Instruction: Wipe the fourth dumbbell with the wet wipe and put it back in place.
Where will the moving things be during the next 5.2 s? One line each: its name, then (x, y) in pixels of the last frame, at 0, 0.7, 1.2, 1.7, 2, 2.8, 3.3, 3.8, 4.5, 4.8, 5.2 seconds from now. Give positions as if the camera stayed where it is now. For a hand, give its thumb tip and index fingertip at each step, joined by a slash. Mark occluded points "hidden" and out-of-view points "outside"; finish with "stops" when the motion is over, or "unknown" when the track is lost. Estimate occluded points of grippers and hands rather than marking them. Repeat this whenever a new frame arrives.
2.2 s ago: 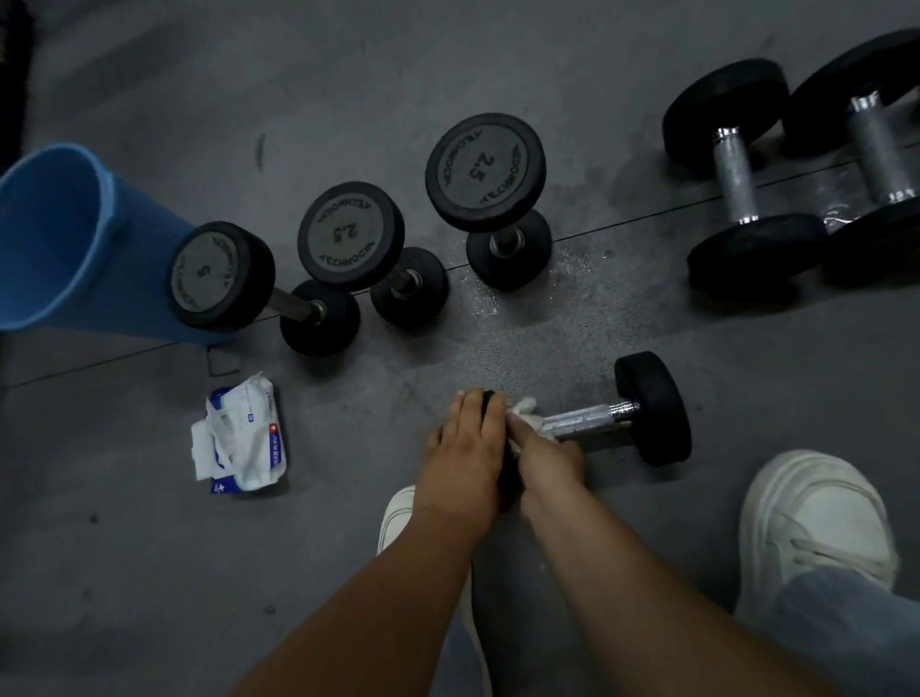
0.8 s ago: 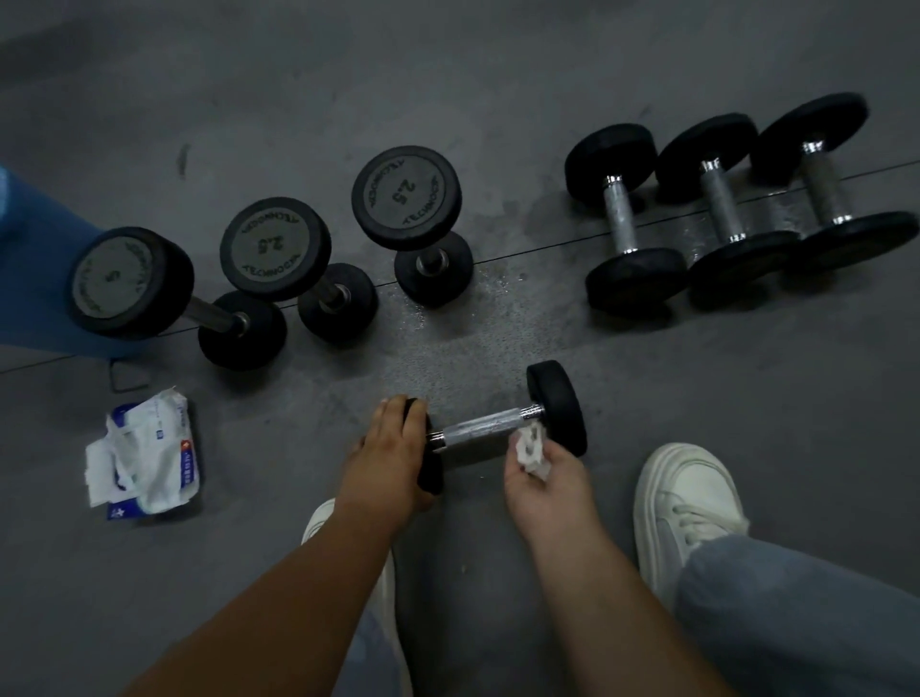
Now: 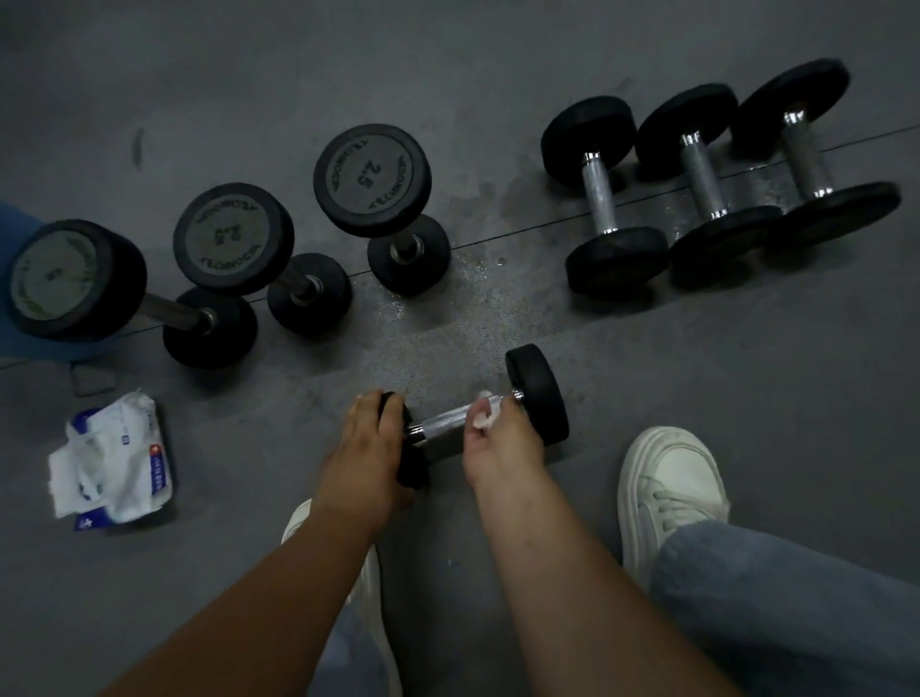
crumpled white wet wipe: (489, 411) (504, 400) (501, 400) (505, 413) (508, 417) (511, 447) (495, 421) (487, 418) (489, 393) stops
right hand: (499, 393)/(493, 398) (501, 390)/(499, 400) (504, 399)/(497, 407) (505, 432)/(502, 408) (500, 433)/(507, 413) (499, 450)/(510, 436) (514, 411)/(500, 419) (497, 388)/(489, 396) (498, 368)/(481, 381) (491, 360)/(474, 382) (491, 375)/(473, 387)

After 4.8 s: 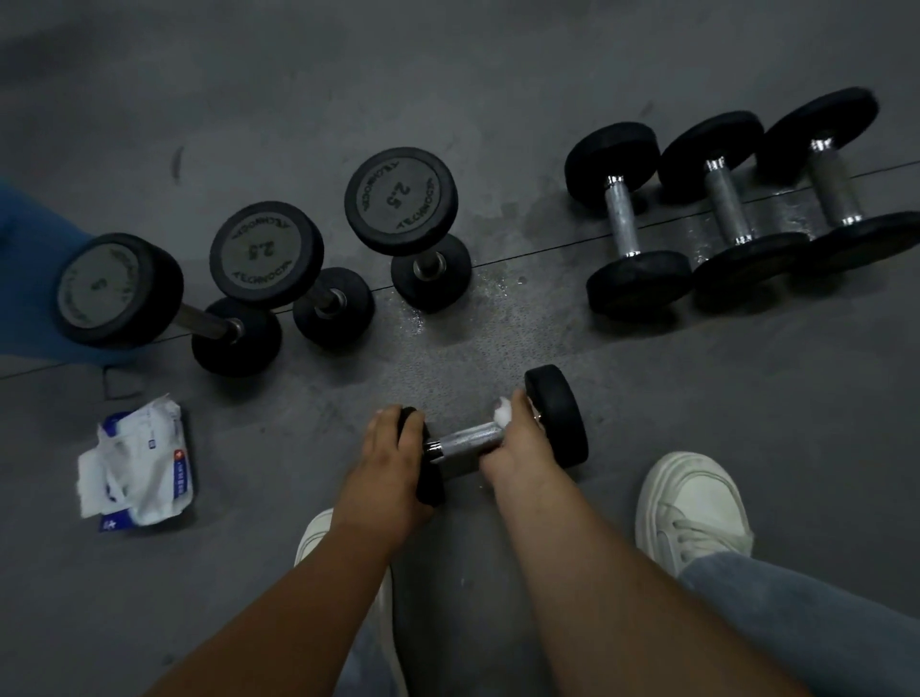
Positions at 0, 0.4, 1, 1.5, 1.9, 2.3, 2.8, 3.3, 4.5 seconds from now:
crumpled white wet wipe: (503, 412) (501, 414) (501, 415) (521, 463) (517, 441) (523, 439) (531, 437) (476, 441) (506, 385)
right hand: (511, 378)/(494, 399) (511, 393)/(492, 404) (515, 386)/(497, 402) (513, 449)/(515, 450) (507, 446)/(518, 432) (516, 391)/(496, 418) (515, 419)/(498, 436) (482, 445)/(470, 436) (498, 415)/(485, 403)

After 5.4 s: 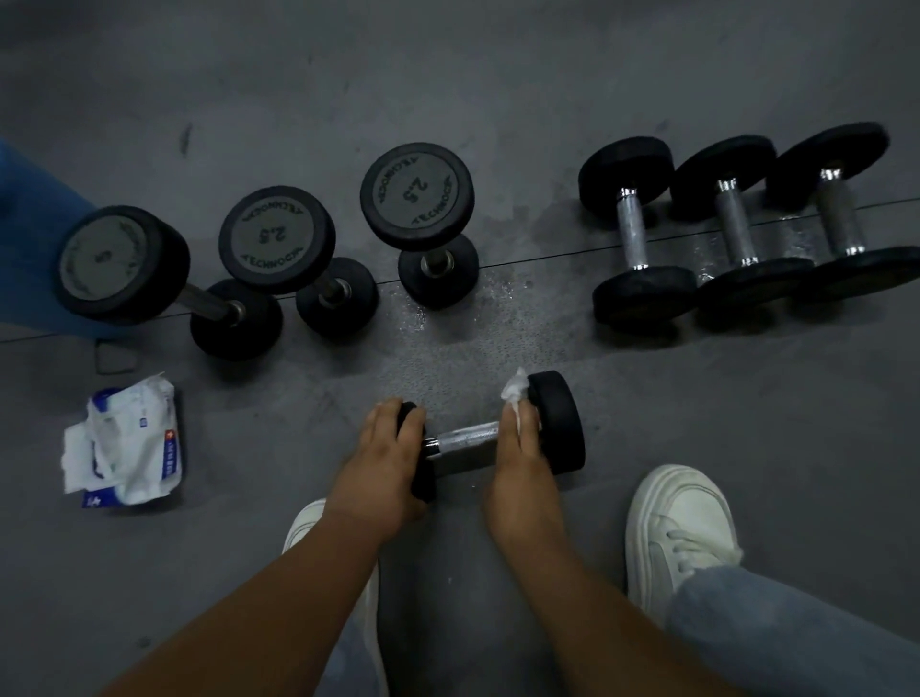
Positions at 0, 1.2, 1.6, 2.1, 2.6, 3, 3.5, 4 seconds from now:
crumpled white wet wipe: (516, 389) (498, 399) (503, 404) (477, 405) (461, 430) (470, 434) (470, 432) (448, 457)
left hand: (425, 503)/(419, 410) (425, 500)/(423, 410) (428, 503)/(424, 415) (426, 492)/(422, 392) (420, 496)/(420, 394) (421, 492)/(412, 385) (424, 495)/(409, 391) (428, 503)/(407, 395)
right hand: (502, 474)/(512, 396) (495, 447)/(496, 395) (485, 481)/(490, 407) (476, 472)/(459, 402) (464, 430)/(462, 429) (479, 450)/(467, 414) (489, 423)/(479, 414) (464, 456)/(460, 444)

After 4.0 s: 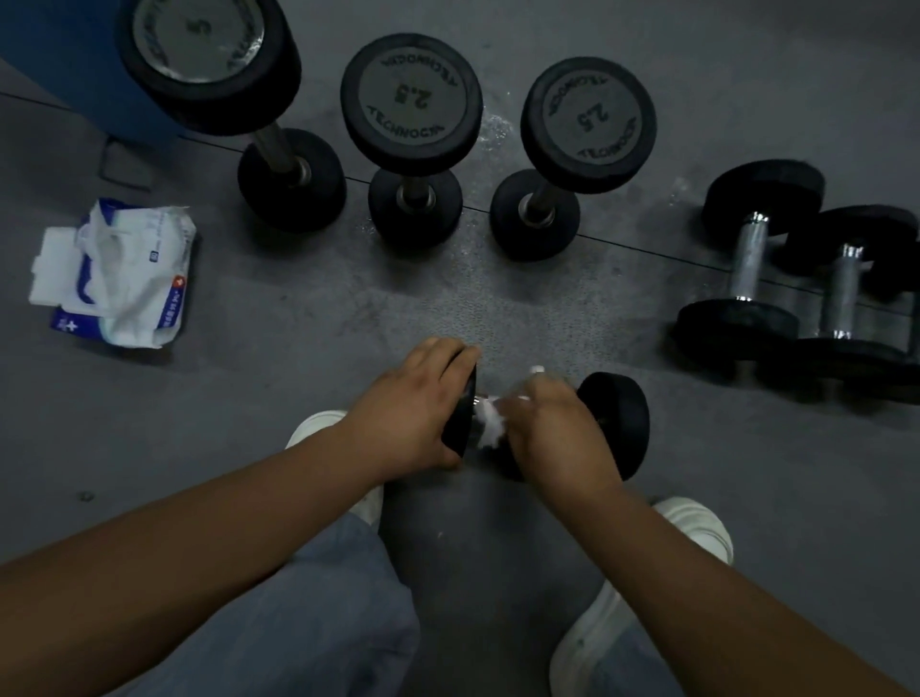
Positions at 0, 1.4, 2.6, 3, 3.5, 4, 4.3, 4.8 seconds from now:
small black dumbbell with chrome handle: (535, 417) (545, 369) (543, 390) (541, 458) (536, 466) (534, 473) (536, 499) (532, 479)
crumpled white wet wipe: (493, 420) (542, 336) (508, 367) (530, 462) (529, 423) (513, 419) (511, 440) (512, 444)
left hand: (462, 459)/(477, 341) (474, 403)/(474, 318) (469, 441)/(473, 333) (444, 504)/(478, 400) (438, 515)/(474, 420) (459, 528)/(463, 397) (456, 557)/(471, 428) (457, 520)/(473, 404)
right hand: (513, 425)/(508, 411) (562, 351)/(545, 335) (519, 404)/(515, 354) (551, 449)/(545, 435) (536, 480)/(524, 448) (491, 458)/(496, 426) (521, 475)/(500, 446) (536, 469)/(516, 442)

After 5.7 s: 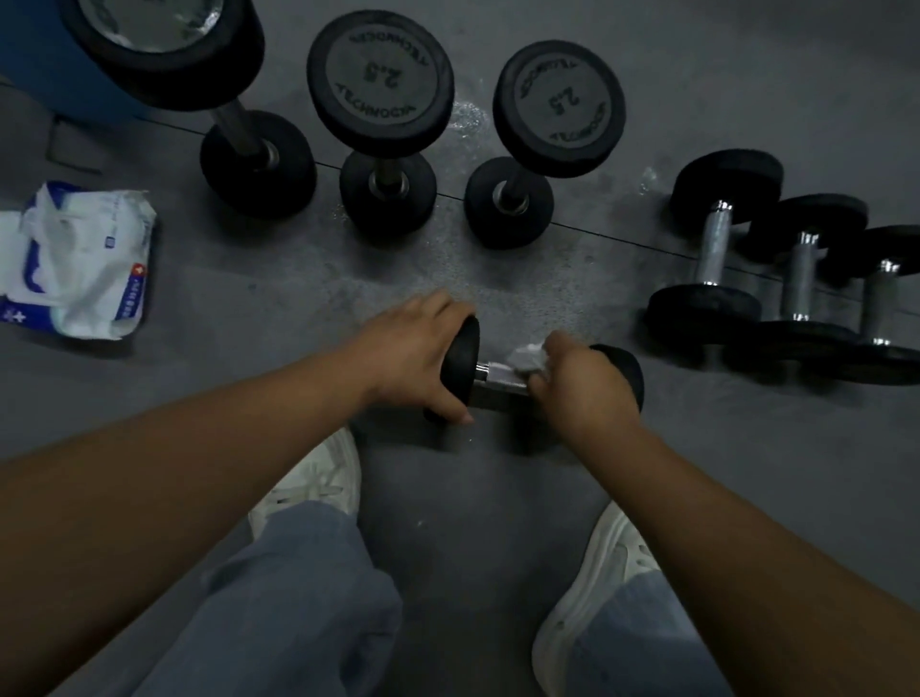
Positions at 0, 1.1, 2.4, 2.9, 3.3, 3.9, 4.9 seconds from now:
small black dumbbell with chrome handle: (535, 382) (525, 470) (554, 376) (563, 342) (565, 332) (561, 319) (566, 332)
crumpled white wet wipe: (528, 359) (500, 438) (499, 377) (527, 342) (537, 331) (536, 320) (549, 314)
left hand: (469, 423)/(471, 317) (443, 517)/(458, 386) (483, 389)/(494, 294) (486, 370)/(495, 281) (503, 376)/(499, 283) (492, 372)/(497, 259) (490, 388)/(504, 271)
right hand: (538, 373)/(547, 365) (495, 478)/(494, 428) (522, 369)/(511, 356) (534, 353)/(522, 326) (562, 336)/(546, 304) (551, 319)/(545, 291) (568, 309)/(570, 296)

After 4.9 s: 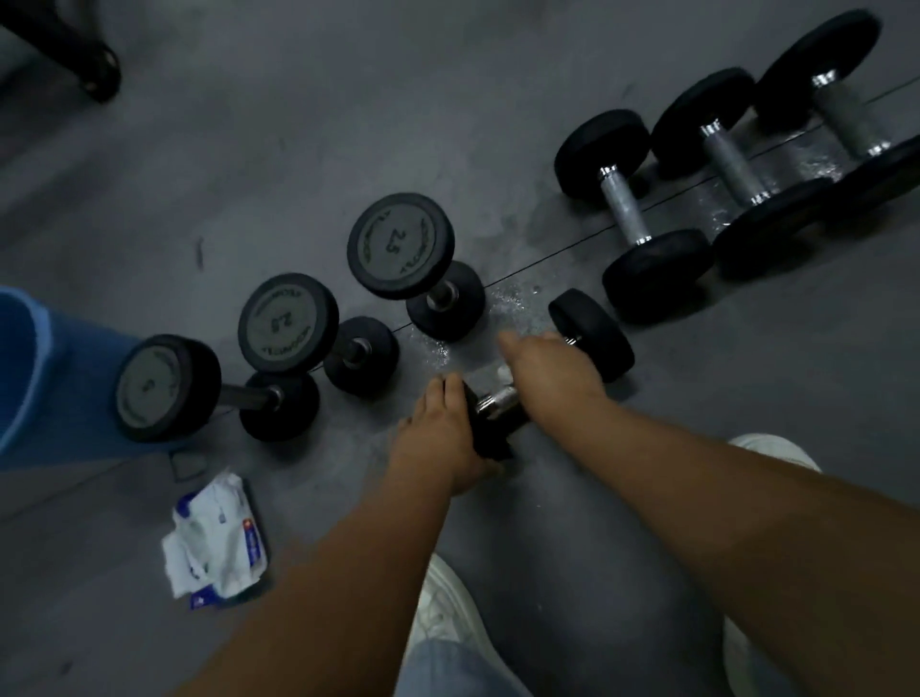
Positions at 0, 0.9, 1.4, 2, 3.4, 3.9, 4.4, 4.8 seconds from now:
small black dumbbell with chrome handle: (533, 377) (532, 378) (564, 416) (589, 478) (481, 461) (483, 440) (478, 436) (469, 410)
crumpled white wet wipe: (506, 375) (521, 389) (529, 397) (571, 452) (486, 462) (465, 438) (459, 422) (472, 393)
left hand: (501, 464)/(453, 366) (503, 461)/(456, 369) (520, 513)/(483, 411) (571, 572)/(504, 450) (454, 526)/(410, 429) (441, 500)/(416, 417) (481, 524)/(403, 442) (441, 481)/(396, 394)
right hand: (518, 361)/(512, 349) (536, 372)/(521, 365) (546, 404)/(535, 395) (573, 493)/(563, 491) (498, 455)/(485, 448) (483, 447)/(471, 449) (471, 461)/(448, 446) (487, 391)/(479, 384)

